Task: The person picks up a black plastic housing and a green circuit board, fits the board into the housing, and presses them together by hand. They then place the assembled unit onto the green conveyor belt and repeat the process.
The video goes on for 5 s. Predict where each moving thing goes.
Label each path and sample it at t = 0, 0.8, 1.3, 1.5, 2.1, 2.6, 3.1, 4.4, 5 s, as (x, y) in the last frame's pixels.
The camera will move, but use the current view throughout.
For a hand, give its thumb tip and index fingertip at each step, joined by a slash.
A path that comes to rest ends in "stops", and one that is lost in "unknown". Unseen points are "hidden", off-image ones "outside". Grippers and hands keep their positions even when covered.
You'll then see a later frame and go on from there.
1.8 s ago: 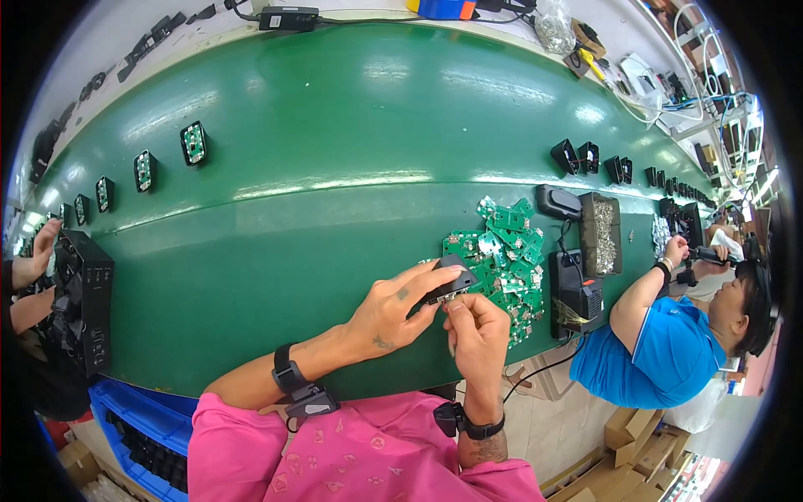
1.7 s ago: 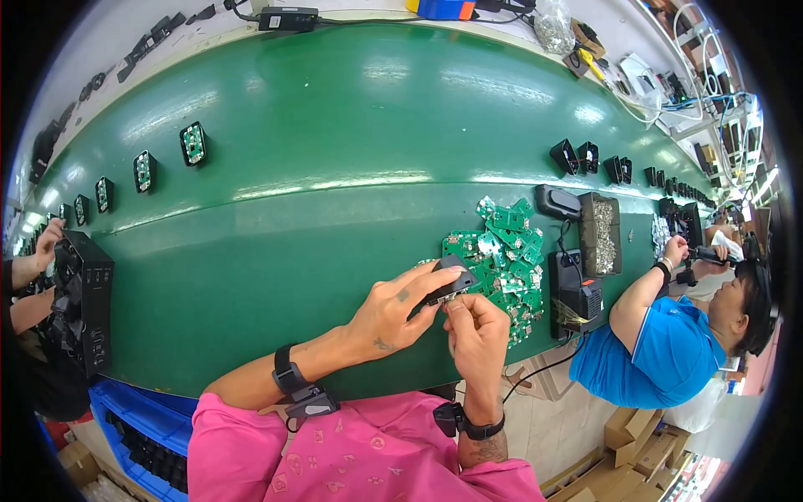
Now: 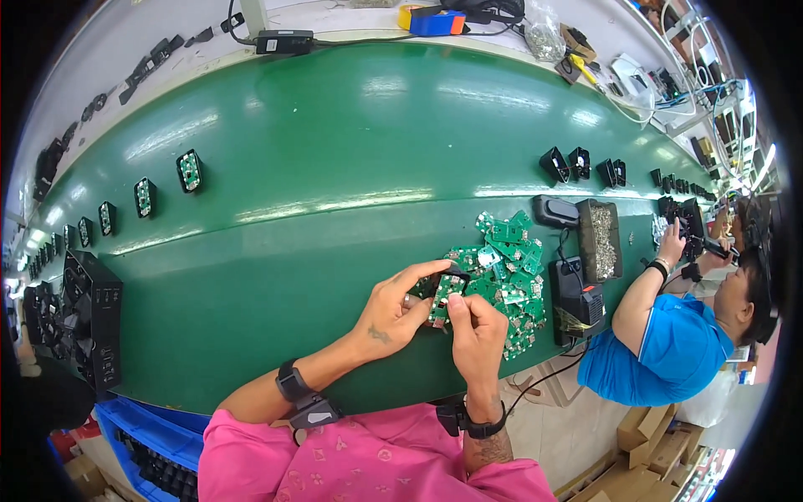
black plastic housing: (449, 289) (451, 292) (449, 286) (445, 284) (447, 286) (372, 221) (277, 159) (237, 157) (237, 157)
green circuit board: (447, 297) (452, 301) (446, 295) (443, 286) hidden hidden (277, 157) (237, 156) (237, 156)
black plastic housing: (555, 164) (555, 164) (555, 164) (555, 164) (555, 164) (555, 164) (555, 164) (543, 158) (415, 311)
left hand: (427, 301)/(444, 261) (436, 307)/(451, 270) (429, 302)/(446, 263) (432, 291)/(439, 266) (431, 303)/(435, 279) (355, 218)/(373, 215) (268, 151)/(266, 145) (505, 165)/(502, 136) (399, 281)/(418, 292)
right hand: (452, 297)/(456, 318) (463, 301)/(456, 322) (454, 296)/(458, 311) (448, 294)/(456, 308) (446, 297)/(451, 269) (391, 357)/(390, 336) (391, 352)/(392, 344) (483, 309)/(490, 299) (518, 225)/(521, 220)

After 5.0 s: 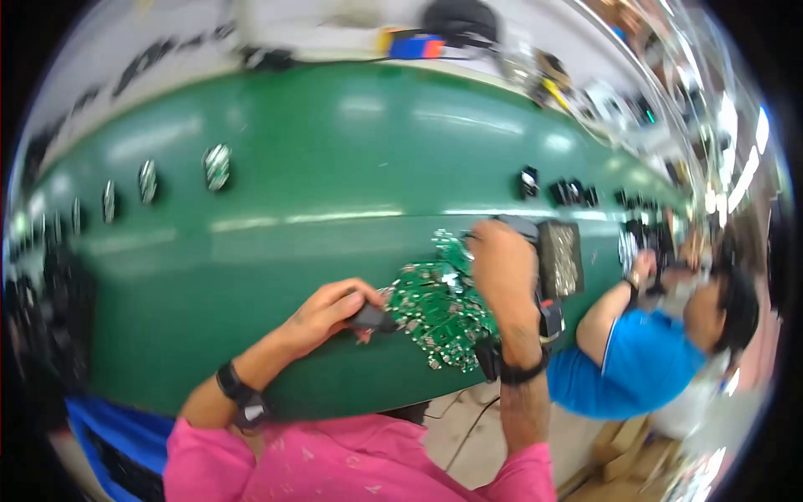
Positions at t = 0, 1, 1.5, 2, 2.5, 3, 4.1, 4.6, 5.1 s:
black plastic housing: (370, 318) (383, 326) (386, 328) (393, 334) (388, 320) (386, 311) (394, 314) stops
green circuit board: hidden (420, 302) (424, 291) (405, 307) (410, 312) (401, 318) (378, 329) (397, 321) (398, 325)
left hand: (359, 292)/(379, 304) (367, 299)/(394, 316) (375, 304)/(396, 319) (385, 330)/(395, 309) (380, 314)/(394, 289) (376, 307)/(400, 287) (390, 338)/(406, 287) (387, 329)/(399, 280) (388, 335)/(404, 284)
right hand: (477, 242)/(480, 237) (428, 313)/(433, 303) (436, 309)/(437, 298) (428, 324)/(425, 310) (434, 325)/(432, 318) (426, 323)/(424, 320) (393, 332)/(386, 321) (410, 325)/(411, 323) (403, 335)/(405, 337)

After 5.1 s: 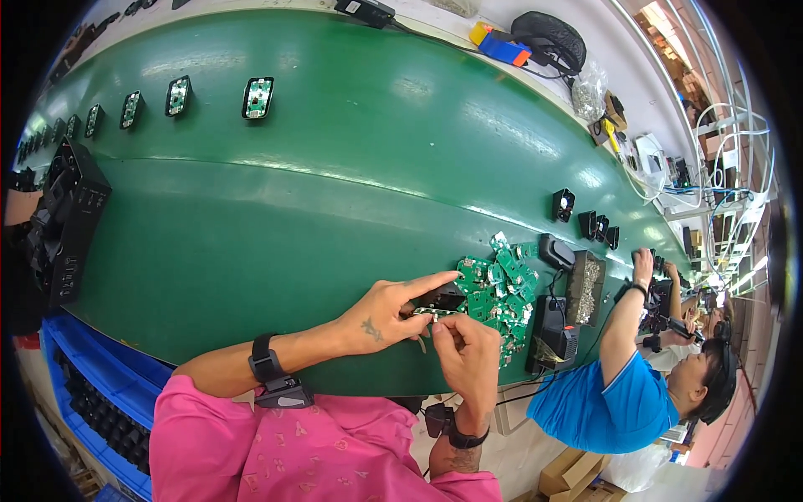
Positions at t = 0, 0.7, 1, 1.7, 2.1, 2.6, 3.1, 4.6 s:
black plastic housing: (440, 299) (438, 284) (438, 284) (434, 299) (434, 280) (420, 270) (421, 278) (390, 250)
green circuit board: (437, 314) (436, 298) (432, 300) (439, 311) (432, 288) (420, 271) (420, 278) (392, 250)
left hand: (425, 322)/(455, 274) (426, 302)/(444, 256) (433, 313)/(455, 261) (436, 307)/(461, 276) (420, 281)/(445, 237) (408, 277)/(420, 249) (406, 280)/(418, 259) (390, 275)/(405, 220)
right hand: (440, 325)/(440, 326) (445, 310)/(444, 311) (450, 298)/(449, 301) (453, 294)/(450, 308) (440, 294)/(438, 302) (419, 287)/(422, 309) (416, 290)/(431, 259) (384, 308)/(407, 277)

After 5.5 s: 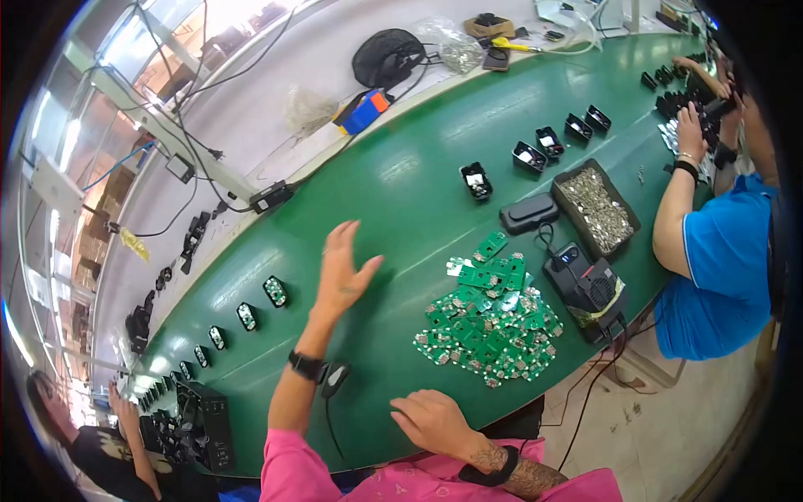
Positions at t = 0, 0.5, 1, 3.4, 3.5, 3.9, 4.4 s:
black plastic housing: (476, 181) (463, 179) (369, 324) (394, 345) stops
green circuit board: (491, 246) (491, 246) hidden (391, 354) (392, 353) (394, 343) (405, 349)
left hand: (378, 262)/(353, 221) (472, 203)/(456, 164) (362, 348)/(370, 310) (412, 356)/(408, 316) (414, 356)/(411, 317) (405, 351)/(398, 312) (408, 356)/(400, 316)
right hand: (396, 416)/(396, 405) (406, 425)/(406, 412) (511, 257)/(498, 242) (407, 351)/(399, 346) (407, 350)/(399, 345) (409, 343)/(413, 342) (417, 350)/(422, 349)

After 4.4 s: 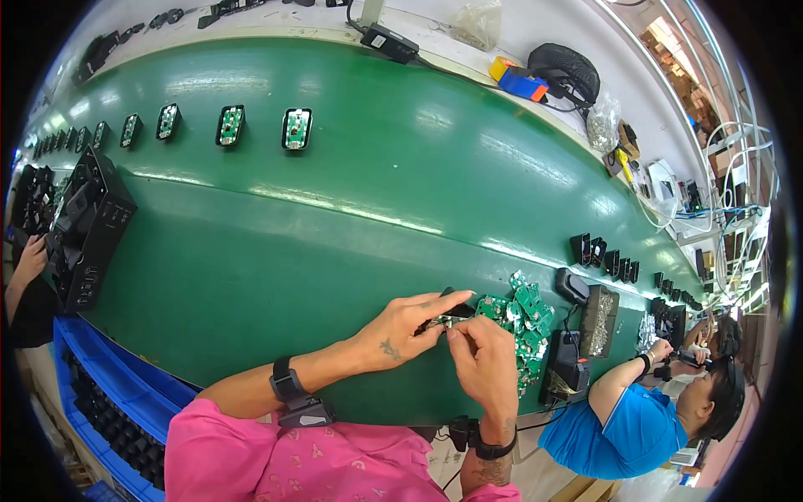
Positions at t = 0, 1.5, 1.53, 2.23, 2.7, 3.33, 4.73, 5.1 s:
black plastic housing: (452, 310) (413, 255) (412, 254) (419, 251) (420, 254) (418, 251) (350, 137) (325, 132)
green circuit board: (448, 323) (427, 253) (427, 253) (423, 260) (425, 250) hidden (352, 136) (325, 131)
left hand: (436, 328)/(468, 290) (419, 273)/(430, 227) (419, 272)/(430, 227) (407, 261)/(420, 217) (414, 259)/(424, 239) (410, 254)/(409, 238) (361, 162)/(350, 115) (439, 191)/(444, 140)
right hand: (457, 331)/(460, 332) (432, 252)/(432, 272) (439, 249)/(438, 272) (436, 258)/(432, 265) (431, 256)/(436, 259) (422, 259)/(424, 235) (379, 281)/(391, 253) (357, 280)/(365, 262)

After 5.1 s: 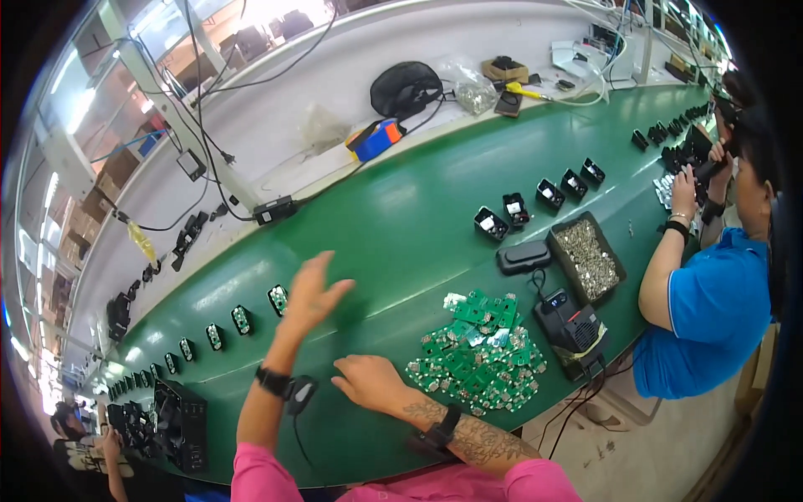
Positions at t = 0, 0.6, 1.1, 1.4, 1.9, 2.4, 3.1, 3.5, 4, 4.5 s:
black plastic housing: (491, 225) (495, 221) (492, 225) (511, 242) (342, 319) (328, 366) (354, 377) (354, 385) (362, 391) (374, 391)
green circuit board: hidden hidden hidden hidden (456, 303) (456, 303) (464, 302) (443, 335) (412, 380) (418, 374)
left hand: (353, 289)/(333, 253) (507, 231)/(482, 214) (498, 231)/(475, 219) (511, 256)/(494, 234) (333, 335)/(322, 299) (334, 373)/(324, 342) (375, 393)/(378, 395) (375, 379)/(390, 379) (382, 386)/(393, 380) (395, 389)/(403, 382)
right hand: (337, 380)/(341, 366) (355, 377)/(347, 358) (364, 383)/(356, 365) (340, 378)/(333, 361) (347, 345)/(364, 340) (330, 376)/(332, 373) (463, 315)/(486, 308) (524, 283)/(518, 274) (412, 357)/(399, 356) (413, 353)/(406, 347)

